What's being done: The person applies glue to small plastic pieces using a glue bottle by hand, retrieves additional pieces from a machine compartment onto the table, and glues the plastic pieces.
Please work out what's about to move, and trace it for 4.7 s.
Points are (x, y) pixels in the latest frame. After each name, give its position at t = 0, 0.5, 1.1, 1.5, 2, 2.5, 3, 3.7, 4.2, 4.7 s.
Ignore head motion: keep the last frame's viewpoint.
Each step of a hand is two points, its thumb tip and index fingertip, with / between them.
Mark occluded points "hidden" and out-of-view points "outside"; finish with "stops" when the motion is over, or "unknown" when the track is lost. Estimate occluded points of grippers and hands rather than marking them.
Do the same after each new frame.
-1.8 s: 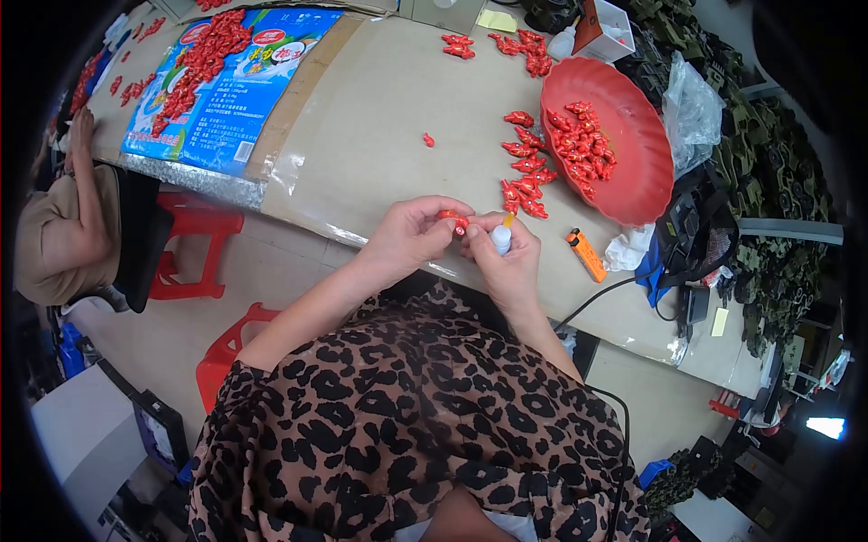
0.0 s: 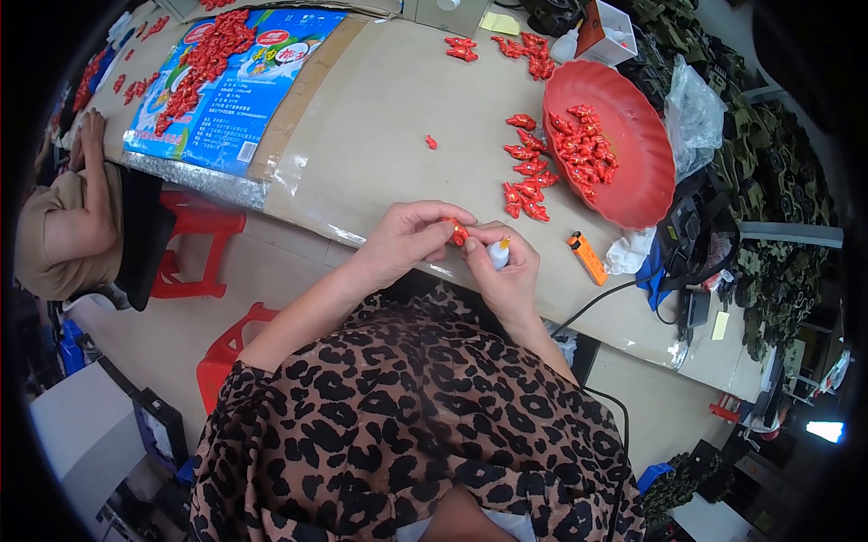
white glue bottle with yellow nozzle: (499, 253) (498, 255) (503, 236) (502, 231) (499, 225) (499, 224) (500, 223) stops
right hand: (468, 245)/(468, 238) (468, 246)/(469, 239) (470, 239)/(474, 235) (469, 235)/(475, 235) (469, 236)/(473, 234) (471, 237)/(475, 235) (472, 238)/(477, 234) (472, 229)/(477, 228) stops

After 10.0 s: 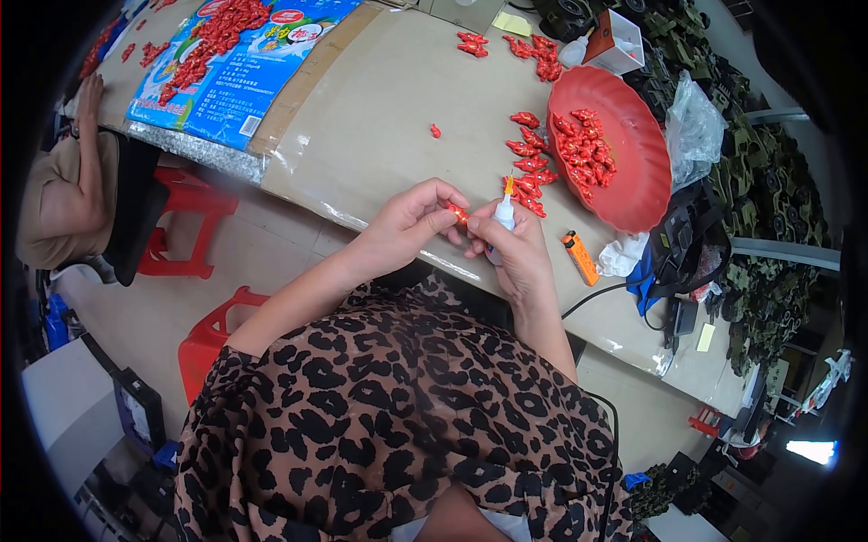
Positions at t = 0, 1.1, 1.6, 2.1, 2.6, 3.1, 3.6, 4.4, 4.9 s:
white glue bottle with yellow nozzle: (505, 215) (504, 220) (516, 238) (517, 235) (505, 223) (523, 238) (516, 247) (510, 230) (526, 220)
red and gold plastic figure: (458, 214) (459, 221) (475, 225) (467, 218) (460, 215) (468, 200) (492, 187) stops
red and gold plastic figure: hidden hidden hidden hidden hidden hidden hidden (407, 98) (420, 185)
left hand: (455, 216)/(465, 211) (452, 226)/(461, 221) (454, 228)/(467, 225) (457, 218)/(469, 213) (458, 221)/(471, 211) (471, 214)/(478, 200) (402, 12)/(405, 7) (416, 113)/(418, 102) (425, 193)/(445, 166)
right hand: (476, 220)/(476, 220) (471, 231)/(475, 225) (480, 243)/(488, 228) (483, 230)/(485, 224) (474, 220)/(474, 220) (520, 227)/(516, 213) (520, 244)/(517, 226) (516, 235)/(518, 212) (547, 224)/(530, 206)

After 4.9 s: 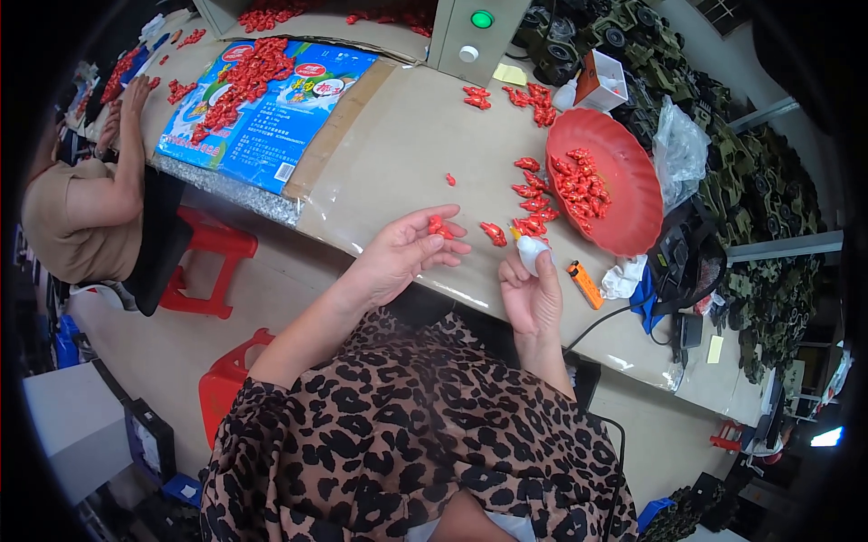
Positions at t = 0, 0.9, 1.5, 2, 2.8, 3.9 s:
red and gold plastic figure: (439, 228) (455, 229) (455, 234) (456, 235) (455, 234) (466, 234)
left hand: (445, 235)/(460, 211) (467, 244)/(463, 219) (467, 248)/(462, 226) (464, 247)/(461, 226) (465, 247)/(462, 225) (464, 245)/(469, 229)
right hand: (551, 255)/(536, 241) (525, 253)/(535, 239) (509, 261)/(525, 247) (511, 260)/(527, 247) (509, 259)/(525, 246) (555, 237)/(539, 228)

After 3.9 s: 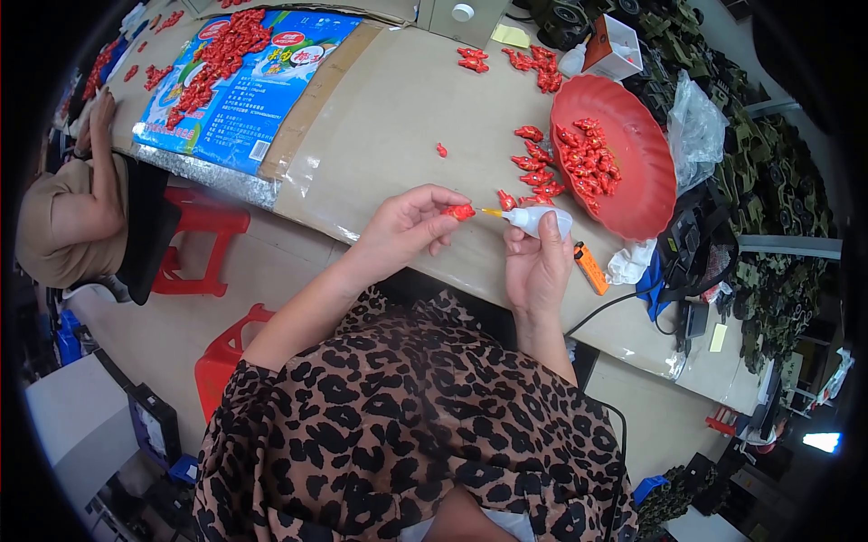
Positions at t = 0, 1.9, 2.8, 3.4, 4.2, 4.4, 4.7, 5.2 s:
white glue bottle with yellow nozzle: (536, 221) (527, 235) (529, 240) (527, 243) (529, 240) (526, 240) (520, 249) (541, 228)
red and gold plastic figure: (460, 211) (445, 225) (448, 220) stops
left hand: (457, 224)/(463, 206) (438, 212)/(467, 215) unknown
right hand: (560, 217)/(542, 206) (525, 230)/(528, 221) (524, 235)/(533, 226) (518, 239)/(530, 229) (523, 235)/(530, 226) (523, 236)/(530, 225) (501, 246)/(526, 235) (538, 233)/(547, 218)

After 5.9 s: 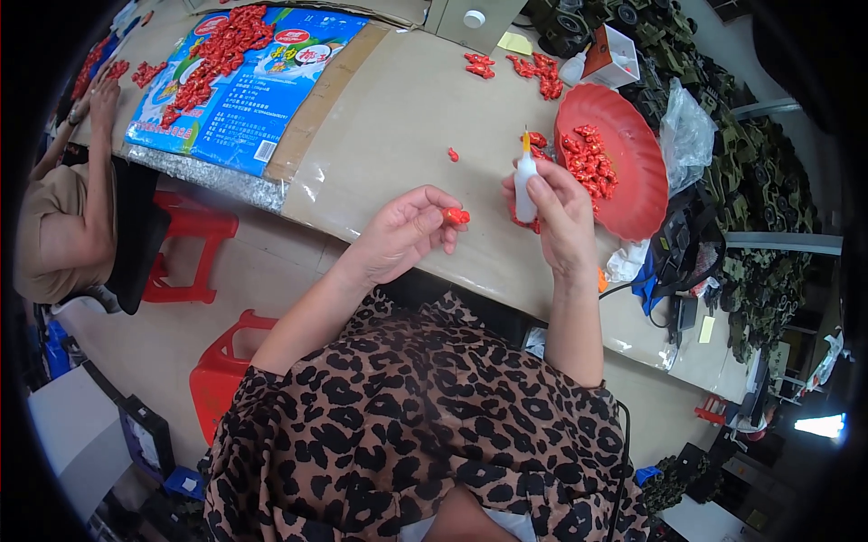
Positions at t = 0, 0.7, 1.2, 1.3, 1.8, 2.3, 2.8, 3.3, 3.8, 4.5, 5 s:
white glue bottle with yellow nozzle: (526, 187) (501, 150) (524, 224) (525, 228) (523, 247) (519, 249) (521, 242) (518, 256) stops
red and gold plastic figure: (456, 217) (439, 218) (452, 212) (462, 221) (470, 233) (471, 235) (474, 231) (471, 239) stops
tiny red plastic piece: (453, 154) (471, 186) (486, 214) (487, 219) (483, 232) (481, 235) hidden hidden hidden hidden hidden
left hand: (442, 216)/(457, 211) (428, 200)/(450, 209) (441, 196)/(462, 205) (449, 204)/(470, 213) (458, 217)/(474, 224) (461, 221)/(478, 227) (465, 226)/(485, 220) (468, 239)/(484, 230) (469, 244)/(483, 235) (470, 237)/(487, 227) (471, 249)/(487, 236)
right hand: (530, 182)/(523, 165) (472, 166)/(478, 162) (497, 217)/(494, 210) (497, 221)/(494, 216) (492, 238)/(492, 235) (488, 238)/(486, 238) (493, 234)/(488, 233) (489, 243)/(485, 243) stops

